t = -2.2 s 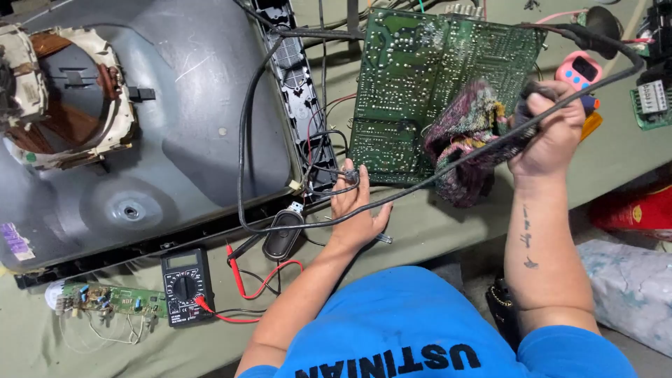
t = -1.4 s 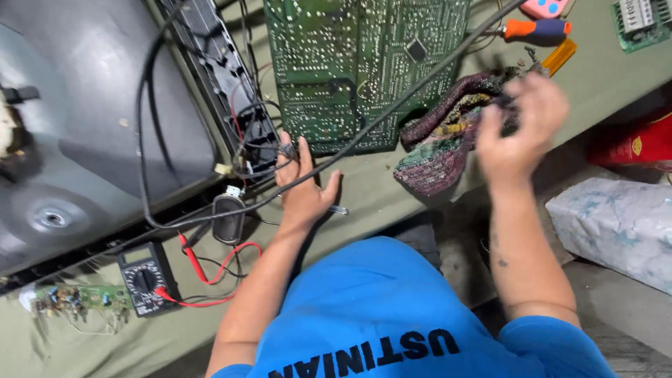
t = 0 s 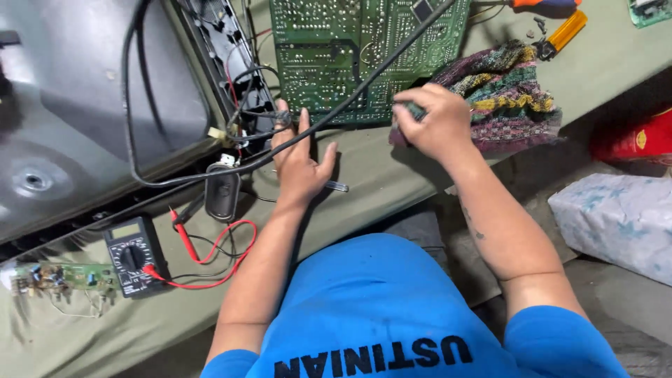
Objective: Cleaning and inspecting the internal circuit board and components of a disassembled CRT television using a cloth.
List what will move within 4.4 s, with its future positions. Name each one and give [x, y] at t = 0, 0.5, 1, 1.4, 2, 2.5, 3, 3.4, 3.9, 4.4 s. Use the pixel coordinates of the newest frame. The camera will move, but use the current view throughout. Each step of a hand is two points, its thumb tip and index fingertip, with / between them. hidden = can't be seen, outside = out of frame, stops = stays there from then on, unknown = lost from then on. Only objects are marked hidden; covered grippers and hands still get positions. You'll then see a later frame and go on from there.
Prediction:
multicolored knitted cloth: [494, 100] [497, 98] [498, 101] [488, 97] [487, 101] [482, 99] [474, 106] [476, 103] [482, 102] [482, 98]
right hand: [397, 105]/[395, 97] [393, 64]/[400, 62] [394, 70]/[397, 72] [399, 129]/[405, 111] [400, 103]/[402, 88] [391, 110]/[393, 96] [387, 107]/[394, 91] [391, 87]/[414, 67] [423, 58]/[429, 59] [411, 61]/[427, 51]

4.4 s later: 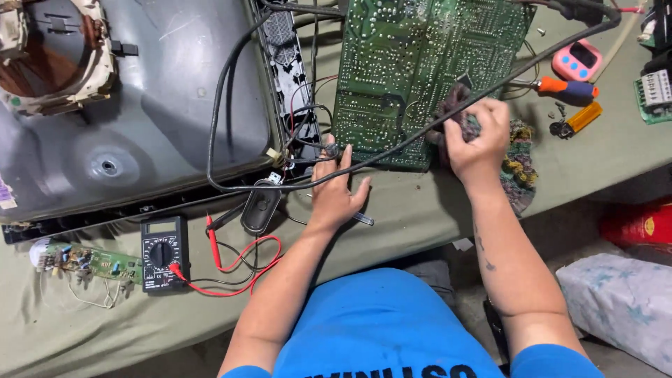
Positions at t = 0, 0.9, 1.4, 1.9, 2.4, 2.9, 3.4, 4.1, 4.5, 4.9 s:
multicolored knitted cloth: [509, 160] [504, 165] [506, 163] [508, 162] [504, 174] [472, 180] [455, 172] [492, 175] stops
right hand: [450, 120]/[464, 113] [427, 167]/[425, 149] [431, 173]/[428, 154] [435, 166]/[428, 150] [448, 133]/[449, 122] [450, 131]/[445, 115] [460, 126]/[471, 136] [441, 134]/[438, 125] [439, 129]/[436, 122] [444, 128]/[445, 122]

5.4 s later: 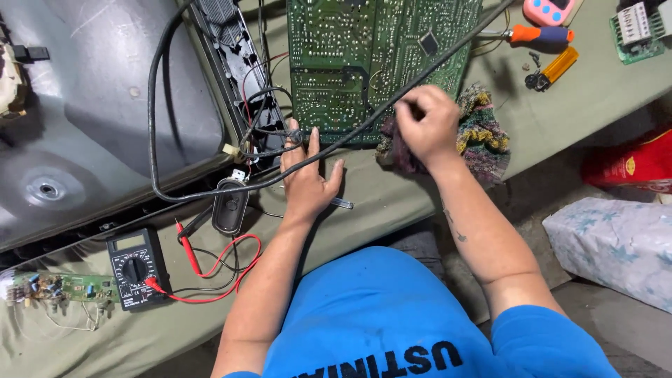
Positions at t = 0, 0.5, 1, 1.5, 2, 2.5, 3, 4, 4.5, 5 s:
multicolored knitted cloth: [464, 136] [464, 136] [465, 139] [472, 147] [471, 147] [472, 141] [470, 140] [467, 146] [459, 151] [441, 154]
right hand: [398, 104]/[397, 103] [406, 99]/[407, 96] [384, 138]/[380, 135] [401, 148]/[409, 126] [401, 149]/[409, 130] [421, 125]/[417, 113] [425, 117]/[424, 100] [424, 123]/[419, 105] [408, 129]/[422, 105] [453, 123]/[452, 115]

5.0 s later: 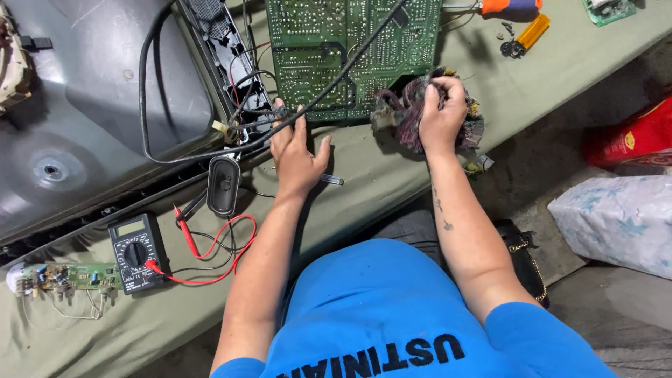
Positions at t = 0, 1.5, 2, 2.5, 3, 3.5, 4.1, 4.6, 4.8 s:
multicolored knitted cloth: [422, 113] [413, 116] [415, 116] [415, 118] [411, 121] [413, 123] [409, 120] [358, 152] [366, 151]
small oval black speaker: [223, 186] [223, 186] [223, 186] [223, 186] [224, 181] [230, 188] [274, 171] [282, 170] [286, 170]
left hand: [329, 140]/[301, 106] [329, 137]/[303, 107] [329, 137]/[303, 105] [326, 133]/[300, 109] [221, 195]/[203, 182] [214, 191]/[212, 196] [272, 178]/[254, 170] [294, 175]/[276, 154] [289, 169]/[282, 154]
right hand: [433, 88]/[432, 80] [424, 91]/[416, 79] [424, 90]/[431, 65] [418, 92]/[409, 83] [414, 92]/[407, 85] [412, 94]/[407, 86] [414, 100]/[417, 84] [264, 168]/[258, 160] [270, 162]/[260, 156]

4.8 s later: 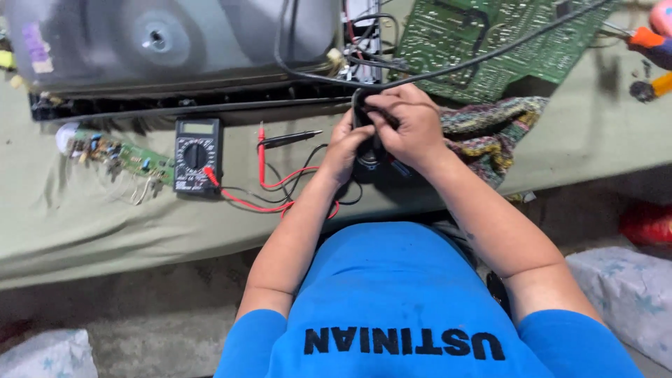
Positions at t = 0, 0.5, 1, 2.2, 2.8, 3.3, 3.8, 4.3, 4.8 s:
multicolored knitted cloth: [483, 134] [490, 139] [478, 140] [457, 148] [460, 143] [458, 150] [481, 148] [451, 131] [454, 134]
small oval black speaker: [366, 126] [365, 128] [363, 128] [353, 128] [350, 123] [348, 123] [343, 123] [351, 125] [348, 129]
small screwdriver with red and clear handle: [399, 167] [399, 167] [399, 167] [399, 167] [399, 167] [364, 196] [381, 147] [379, 154] [379, 154]
left hand: [373, 126]/[371, 108] [342, 104]/[366, 110] [347, 102]/[361, 108] [337, 101]/[358, 105] [337, 98]/[359, 95] [337, 109]/[355, 108] [327, 95]/[348, 118] [335, 98]/[358, 110] [334, 96]/[356, 99]
right hand: [373, 110]/[367, 100] [377, 117]/[371, 108] [368, 125]/[367, 104] [367, 173]/[353, 168] [377, 159]/[365, 148] [355, 209]/[363, 178] [386, 168]/[387, 143] [442, 98]/[436, 84] [343, 126]/[337, 114]

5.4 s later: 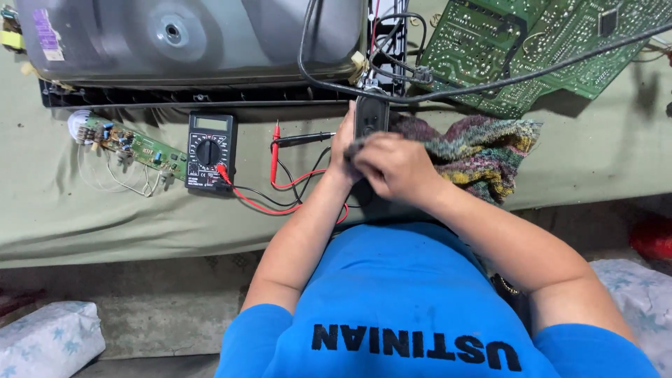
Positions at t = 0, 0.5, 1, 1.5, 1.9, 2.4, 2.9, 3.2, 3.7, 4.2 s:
multicolored knitted cloth: [472, 152] [477, 152] [485, 151] [490, 151] [482, 155] [483, 153] [476, 157] [480, 154] [479, 160] [472, 167]
small oval black speaker: [370, 128] [369, 129] [372, 135] [371, 134] [371, 134] [371, 133] [378, 134] [379, 131] [392, 128] [376, 134]
left hand: [356, 102]/[382, 108] [354, 105]/[377, 105] [359, 104]/[380, 106] [356, 106]/[379, 107] [357, 104]/[377, 108] [361, 102]/[385, 111] [353, 109]/[374, 111] [352, 105]/[383, 107] [372, 108]/[392, 108] [368, 104]/[390, 106]
right hand: [357, 163]/[357, 162] [357, 149]/[357, 147] [386, 129]/[389, 124] [384, 132]/[387, 113] [378, 149]/[381, 142] [381, 150]/[385, 142] [368, 172]/[375, 166] [374, 160]/[387, 123] [408, 131]/[413, 125] [409, 113]/[404, 103]

